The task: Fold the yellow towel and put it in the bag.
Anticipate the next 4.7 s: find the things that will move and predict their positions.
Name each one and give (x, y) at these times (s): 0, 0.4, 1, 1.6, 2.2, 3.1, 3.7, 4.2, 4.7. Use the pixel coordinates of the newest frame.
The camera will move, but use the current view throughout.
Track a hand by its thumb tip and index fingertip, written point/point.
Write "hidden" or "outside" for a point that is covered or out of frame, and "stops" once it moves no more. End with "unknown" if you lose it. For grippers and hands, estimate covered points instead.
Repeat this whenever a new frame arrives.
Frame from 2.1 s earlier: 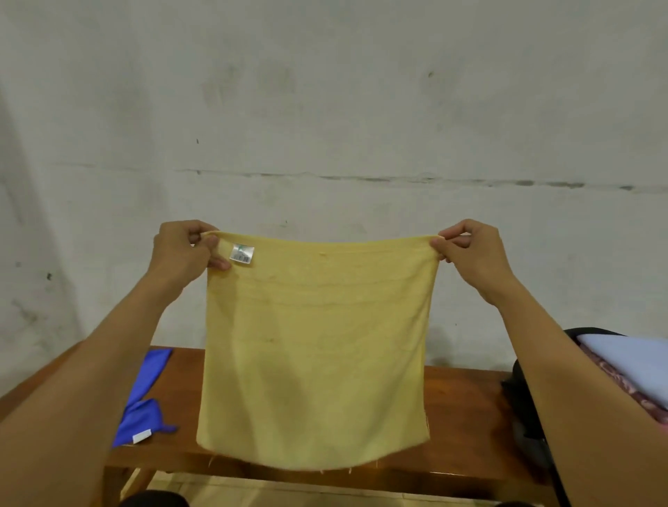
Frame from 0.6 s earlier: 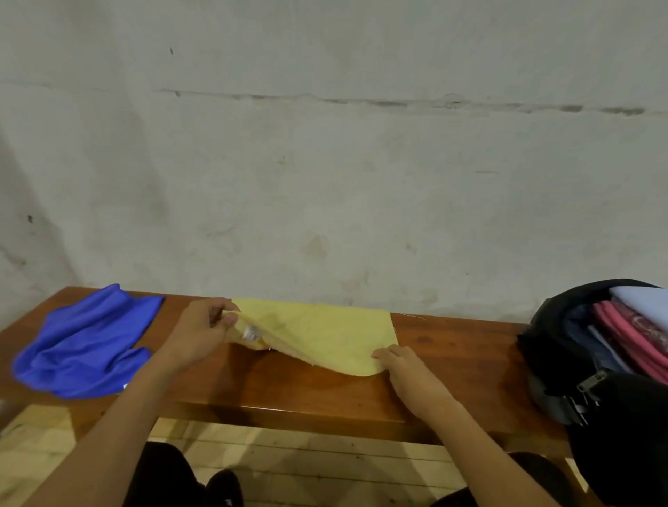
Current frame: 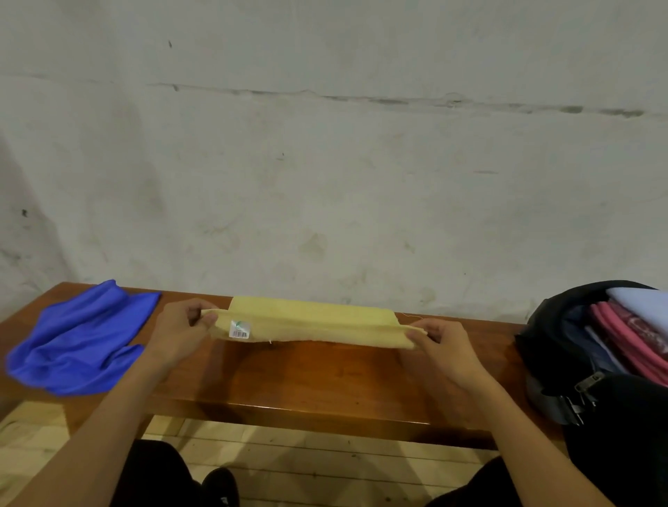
yellow towel: (313, 322) (331, 334) (339, 376) (342, 358) (345, 358) (338, 358) (338, 360) (339, 350) (341, 317)
left hand: (214, 314)/(218, 310) (226, 333)/(232, 333) (248, 357)/(253, 361) (253, 308)/(258, 309) (266, 310)/(268, 317) (253, 303)/(258, 305) (252, 312)/(258, 315) (255, 304)/(259, 304) (255, 321)/(263, 322)
right hand: (409, 332)/(404, 329) (430, 324)/(423, 327) (432, 358)/(427, 367) (435, 317)/(430, 325) (423, 320)/(421, 322) (420, 324)/(418, 316) (420, 326)/(417, 324) (426, 311)/(425, 310) (427, 335)/(426, 332)

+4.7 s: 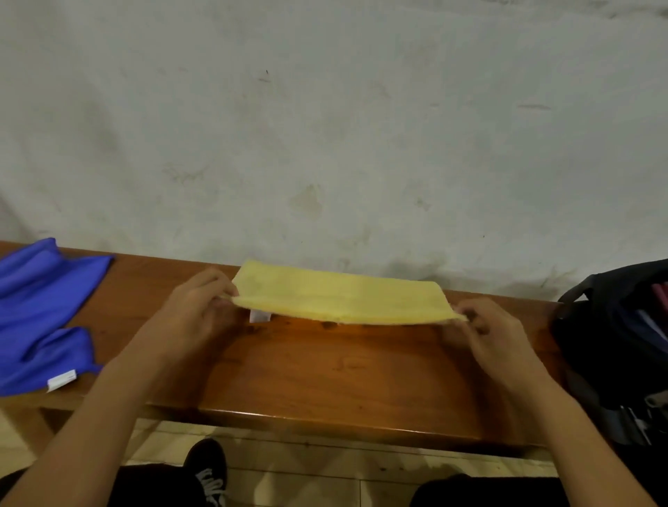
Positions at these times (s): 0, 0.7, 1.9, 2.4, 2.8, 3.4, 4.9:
yellow towel: (342, 296) (339, 326) (337, 327) (337, 328) (338, 327) (337, 330) (336, 332)
left hand: (229, 300)/(239, 302) (281, 375)/(285, 357) (247, 366)/(258, 357) (312, 379)/(309, 359) (335, 371)/(331, 368) (344, 320)/(329, 281) (252, 303)/(234, 278)
right hand: (451, 320)/(450, 318) (417, 376)/(412, 373) (366, 360)/(360, 320) (356, 366)/(360, 355) (350, 378)/(356, 378) (341, 317)/(348, 287) (335, 322)/(346, 283)

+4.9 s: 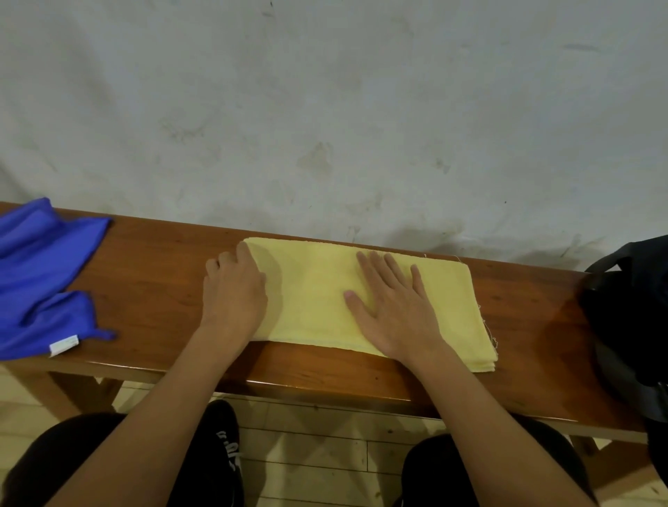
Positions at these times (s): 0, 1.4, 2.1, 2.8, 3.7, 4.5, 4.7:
yellow towel: (350, 300) (344, 305) (360, 304) (382, 311) (362, 358) (378, 354) (379, 354)
left hand: (260, 268)/(240, 242) (336, 257)/(332, 209) (409, 295)/(416, 245) (372, 261)/(373, 235) (362, 280)/(365, 276) (368, 263)/(369, 267) (369, 264)/(369, 267)
right hand: (350, 289)/(361, 249) (360, 263)/(357, 242) (406, 284)/(395, 284) (405, 291)/(413, 288) (384, 304)/(388, 293) (430, 285)/(437, 304) (429, 287)/(438, 307)

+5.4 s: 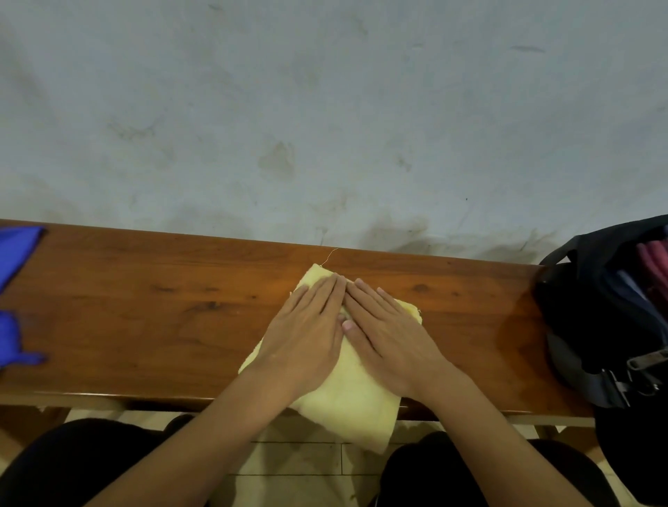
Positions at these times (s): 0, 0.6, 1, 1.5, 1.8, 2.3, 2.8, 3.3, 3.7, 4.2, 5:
yellow towel: (337, 359) (344, 332) (340, 322) (332, 312) (337, 312) (366, 310) outside outside outside outside outside
left hand: (346, 313)/(345, 271) (344, 304)/(336, 260) (348, 320)/(339, 273) (315, 298)/(288, 255) (309, 291)/(306, 258) (332, 288)/(330, 251) (582, 232)/(574, 180) outside outside outside (584, 150)/(578, 206)
right hand: (346, 318)/(339, 280) (361, 306)/(361, 264) (369, 281)/(371, 273) (369, 295)/(380, 311) (378, 281)/(383, 291) (400, 282)/(382, 256) (659, 239)/(642, 201) outside outside outside (570, 152)/(553, 213)

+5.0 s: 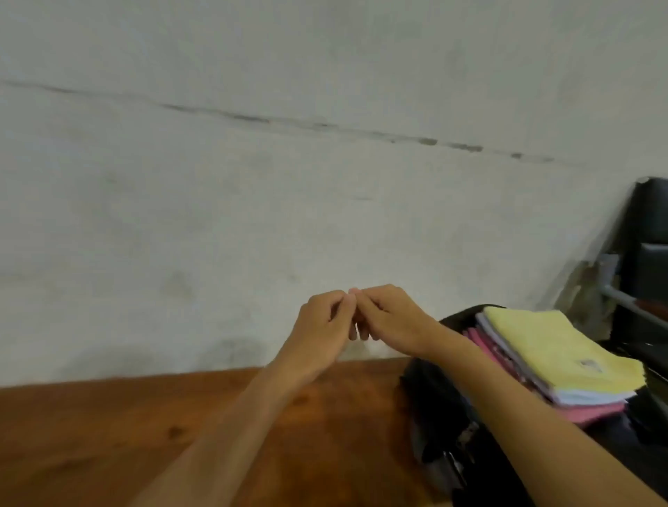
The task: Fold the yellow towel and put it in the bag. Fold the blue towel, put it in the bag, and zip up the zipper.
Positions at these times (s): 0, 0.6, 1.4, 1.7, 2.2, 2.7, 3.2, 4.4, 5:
blue towel: outside outside (43, 466) (148, 458) (177, 477) (180, 464) (181, 446) (217, 444) (210, 446)
left hand: (354, 290)/(359, 327) outside (100, 448)/(102, 440) (53, 432)/(30, 424) (99, 455)/(83, 451) (86, 398)/(55, 426) (56, 374)/(57, 399) (96, 401)/(97, 390) (95, 391)/(97, 379)
right hand: (351, 289)/(353, 331) outside (140, 453)/(128, 456) (204, 453)/(203, 448) (176, 448)/(187, 439) (232, 406)/(230, 411) (244, 380)/(241, 393) (270, 395)/(257, 388) (277, 391)/(262, 371)

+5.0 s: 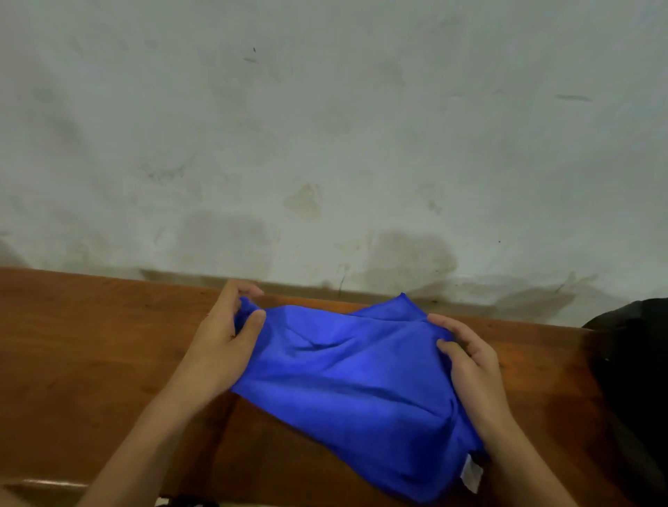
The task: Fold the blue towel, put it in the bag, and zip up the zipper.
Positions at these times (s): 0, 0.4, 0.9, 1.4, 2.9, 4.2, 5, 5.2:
blue towel: (360, 382) (349, 382) (341, 377) (341, 399) (329, 405) (330, 405) (329, 390) (340, 390)
left hand: (265, 310)/(265, 297) (260, 355)/(290, 301) (271, 344)/(254, 293) (273, 339)/(274, 317) (293, 428)/(289, 327) (242, 365)/(249, 366) (228, 329)/(227, 328) (221, 305)/(229, 318)
right hand: (440, 345)/(426, 320) (411, 345)/(401, 328) (427, 346)/(421, 329) (428, 347)/(422, 329) (393, 369)/(404, 325) (408, 402)/(411, 387) (442, 354)/(448, 365) (467, 338)/(469, 350)

